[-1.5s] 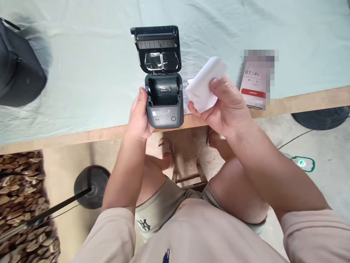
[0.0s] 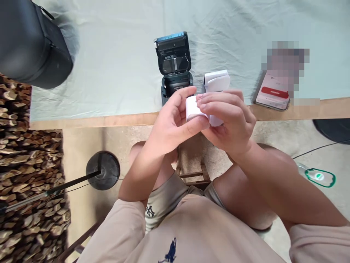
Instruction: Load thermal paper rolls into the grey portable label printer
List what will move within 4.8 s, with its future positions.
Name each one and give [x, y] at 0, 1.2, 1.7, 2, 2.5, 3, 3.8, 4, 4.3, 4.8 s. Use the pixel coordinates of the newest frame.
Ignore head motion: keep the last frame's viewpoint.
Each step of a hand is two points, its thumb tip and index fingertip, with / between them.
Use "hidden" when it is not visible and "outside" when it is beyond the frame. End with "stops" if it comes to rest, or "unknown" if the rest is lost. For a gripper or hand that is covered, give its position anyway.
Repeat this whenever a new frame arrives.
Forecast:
grey portable label printer: [176, 79] [176, 79] [176, 79] [176, 79] [176, 79] [170, 80] [183, 88] [188, 94] [189, 96] [190, 98]
white paper roll with narrow core: [199, 108] [198, 120] [190, 109] [180, 110] [196, 90] [189, 93] [212, 76] [194, 83] [199, 85] [197, 89]
left hand: [211, 115]/[201, 93] [187, 113]/[206, 111] [189, 109]/[185, 95] [177, 108]/[169, 99] [155, 101]/[158, 93] [169, 86]/[164, 86] [173, 90]/[177, 89] [180, 92]/[182, 89] [185, 92]/[184, 91] [185, 93]/[184, 91]
right hand: [200, 117]/[194, 115] [198, 122]/[197, 110] [196, 106]/[188, 97] [180, 128]/[180, 105] [190, 108]/[192, 83] [185, 110]/[188, 87] [198, 100]/[222, 85] [191, 98]/[203, 90] [199, 96]/[204, 85] [201, 84]/[199, 74]

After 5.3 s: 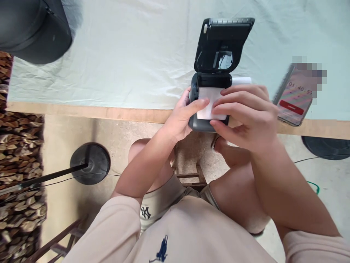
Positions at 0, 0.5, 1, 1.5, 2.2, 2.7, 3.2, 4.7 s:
grey portable label printer: [212, 89] [218, 101] [213, 105] [211, 111] [214, 131] [214, 123] stops
white paper roll with narrow core: [211, 102] [216, 119] [205, 126] [208, 129] [209, 142] [207, 135] [206, 139] [205, 137]
left hand: [207, 93]/[203, 90] [216, 122]/[203, 80] [206, 96]/[206, 98] [207, 111]/[204, 93] [149, 193]/[132, 207] [161, 184]/[145, 196] [152, 188]/[143, 197] [155, 191]/[133, 197]
right hand: [212, 119]/[216, 116] [295, 83]/[297, 55] [221, 113]/[234, 75] [215, 113]/[227, 76] [221, 131]/[227, 106] [222, 121]/[226, 101] [221, 126]/[227, 103] [221, 125]/[227, 104]

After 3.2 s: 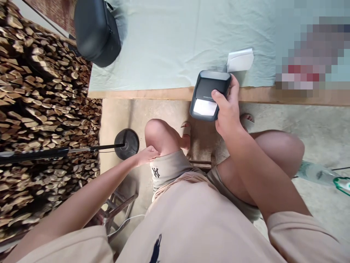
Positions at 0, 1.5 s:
left hand: [164, 154]/[157, 160] [165, 155]/[150, 155]

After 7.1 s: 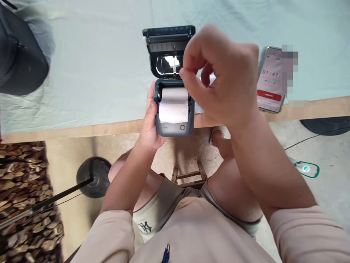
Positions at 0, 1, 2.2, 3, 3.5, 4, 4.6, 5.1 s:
grey portable label printer: hidden [175, 94] [174, 95] [175, 95] [175, 96] [170, 107] [171, 105] [176, 95]
white paper roll with narrow core: hidden [263, 36] hidden [228, 71] stops
white paper roll with wide core: hidden [212, 85] [248, 39] [176, 105] [175, 114] [168, 127] [169, 125] [173, 108]
right hand: [187, 70]/[187, 75] [245, 58]/[250, 34] [225, 63]/[237, 32] [180, 100]/[181, 97] [201, 90]/[198, 43] [172, 105]/[171, 81] [175, 116]/[166, 83] [180, 95]/[186, 93]

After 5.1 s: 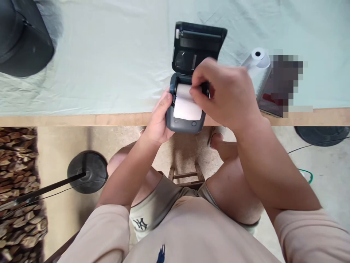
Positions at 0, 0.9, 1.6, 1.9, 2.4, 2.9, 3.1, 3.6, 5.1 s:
grey portable label printer: [189, 89] [185, 88] [185, 87] [186, 89] [186, 85] [188, 89] [186, 101] [179, 100] [187, 92]
white paper roll with narrow core: [256, 64] [256, 64] [251, 52] hidden [185, 94] [184, 107] [183, 121] [174, 122] [186, 100]
white paper roll with wide core: [187, 100] [221, 77] [214, 83] stops
left hand: [169, 88]/[184, 88] [161, 85]/[181, 89] [163, 86]/[179, 86] [164, 87]/[180, 86] [166, 88]/[178, 84] [185, 109]/[181, 87] [177, 107]/[179, 89] [158, 96]/[176, 94] [166, 93]/[182, 93]
right hand: [194, 88]/[199, 87] [209, 92]/[213, 74] [247, 53]/[256, 13] [209, 79]/[186, 40] [194, 93]/[183, 92] [210, 69]/[226, 17] [209, 69]/[204, 44] [179, 101]/[178, 67] [201, 64]/[198, 64]

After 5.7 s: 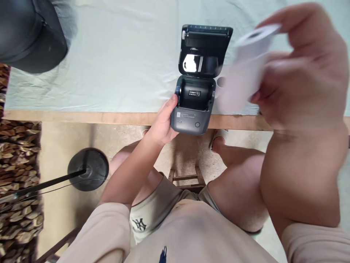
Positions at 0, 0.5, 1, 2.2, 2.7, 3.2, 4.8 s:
grey portable label printer: [195, 91] [195, 90] [194, 90] [196, 93] [190, 102] [187, 100] [192, 90]
white paper roll with narrow core: [252, 58] [252, 72] hidden hidden [237, 79] [237, 79] hidden
white paper roll with wide core: [221, 85] [221, 85] [222, 84] [188, 114] [180, 127] [179, 122] [240, 78]
left hand: [174, 92]/[187, 94] [176, 90]/[188, 93] [176, 90]/[186, 88] [191, 116]/[191, 95] [174, 95]/[186, 94] [168, 93]/[184, 93] [177, 91]/[191, 97]
right hand: [257, 68]/[243, 35] [241, 83]/[254, 67] [216, 91]/[216, 76] [219, 87]/[237, 46] [187, 108]/[199, 77] [189, 113]/[196, 72] [228, 83]/[237, 73]

